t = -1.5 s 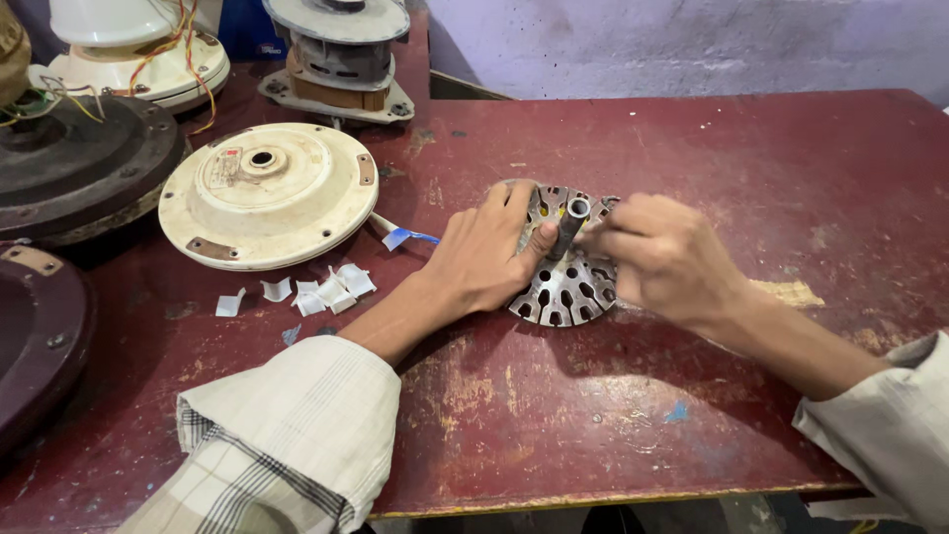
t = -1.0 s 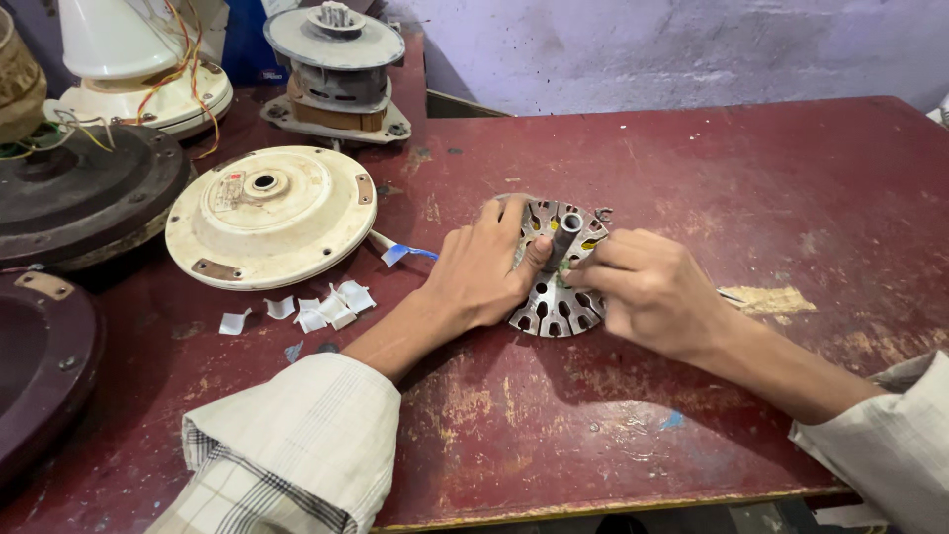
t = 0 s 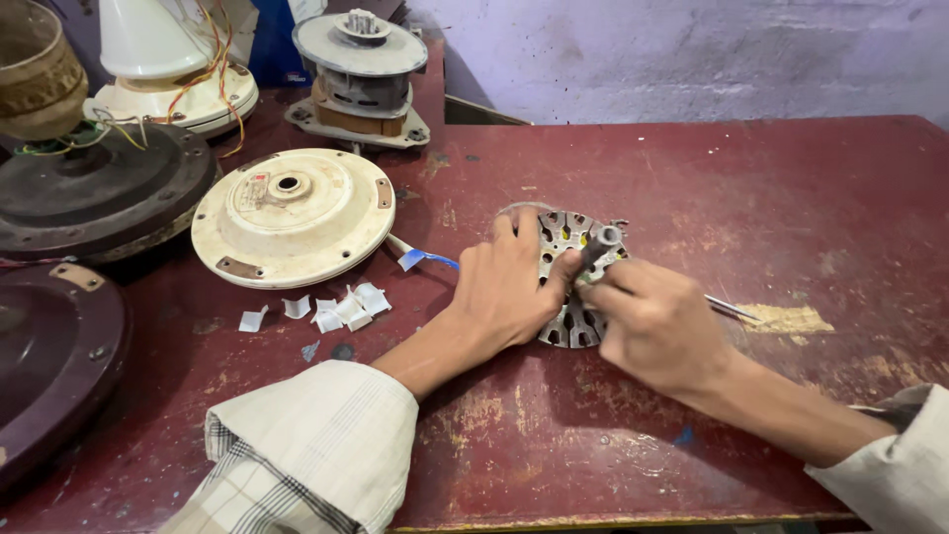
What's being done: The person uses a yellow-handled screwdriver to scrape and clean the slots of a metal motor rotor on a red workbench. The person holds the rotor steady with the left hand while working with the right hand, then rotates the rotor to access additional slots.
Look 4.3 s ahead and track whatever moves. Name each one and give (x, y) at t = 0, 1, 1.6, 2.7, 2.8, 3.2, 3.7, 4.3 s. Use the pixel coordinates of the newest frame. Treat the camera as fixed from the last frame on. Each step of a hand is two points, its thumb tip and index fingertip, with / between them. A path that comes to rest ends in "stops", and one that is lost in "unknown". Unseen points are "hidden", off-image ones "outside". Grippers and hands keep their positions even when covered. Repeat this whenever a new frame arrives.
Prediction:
small green abrasive piece: (578, 289) (565, 315) (577, 304) (570, 308) (574, 300) (586, 269) (587, 293) (581, 302)
left hand: (580, 252)/(530, 214) (576, 256)/(533, 218) (572, 255)/(536, 216) (569, 257)/(537, 219) (568, 259)/(538, 222) (548, 236)/(541, 205) (519, 227)/(500, 206) (554, 237)/(535, 213)
right hand: (625, 297)/(596, 287) (622, 299)/(593, 309) (619, 299)/(591, 302) (618, 305)/(586, 305) (615, 286)/(586, 290) (634, 279)/(604, 275) (637, 295)/(598, 289) (628, 307)/(594, 307)

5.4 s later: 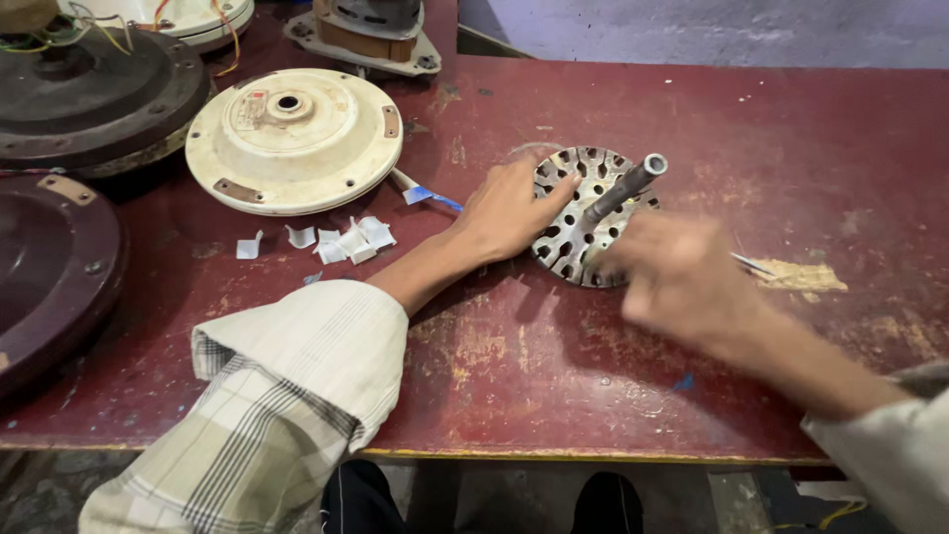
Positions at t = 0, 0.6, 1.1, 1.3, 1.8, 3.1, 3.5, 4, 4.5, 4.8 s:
small green abrasive piece: (596, 268) (610, 229) (611, 243) (618, 228) (619, 227) (623, 229) (609, 244) (615, 233) (634, 218) (617, 228)
left hand: (572, 182)/(553, 155) (581, 178)/(555, 150) (578, 181)/(552, 153) (576, 184)/(537, 183) (574, 187)/(547, 163) (576, 182)/(542, 176) (574, 181)/(544, 163) (575, 181)/(543, 172) (569, 179)/(548, 161) (572, 170)/(552, 162)
right hand: (641, 249)/(601, 248) (649, 232)/(621, 222) (651, 255)/(608, 237) (644, 229)/(617, 231) (657, 235)/(623, 229) (660, 234)/(625, 226) (674, 242)/(628, 224) (660, 228)/(623, 226) (661, 223)/(622, 218) (670, 241)/(631, 235)

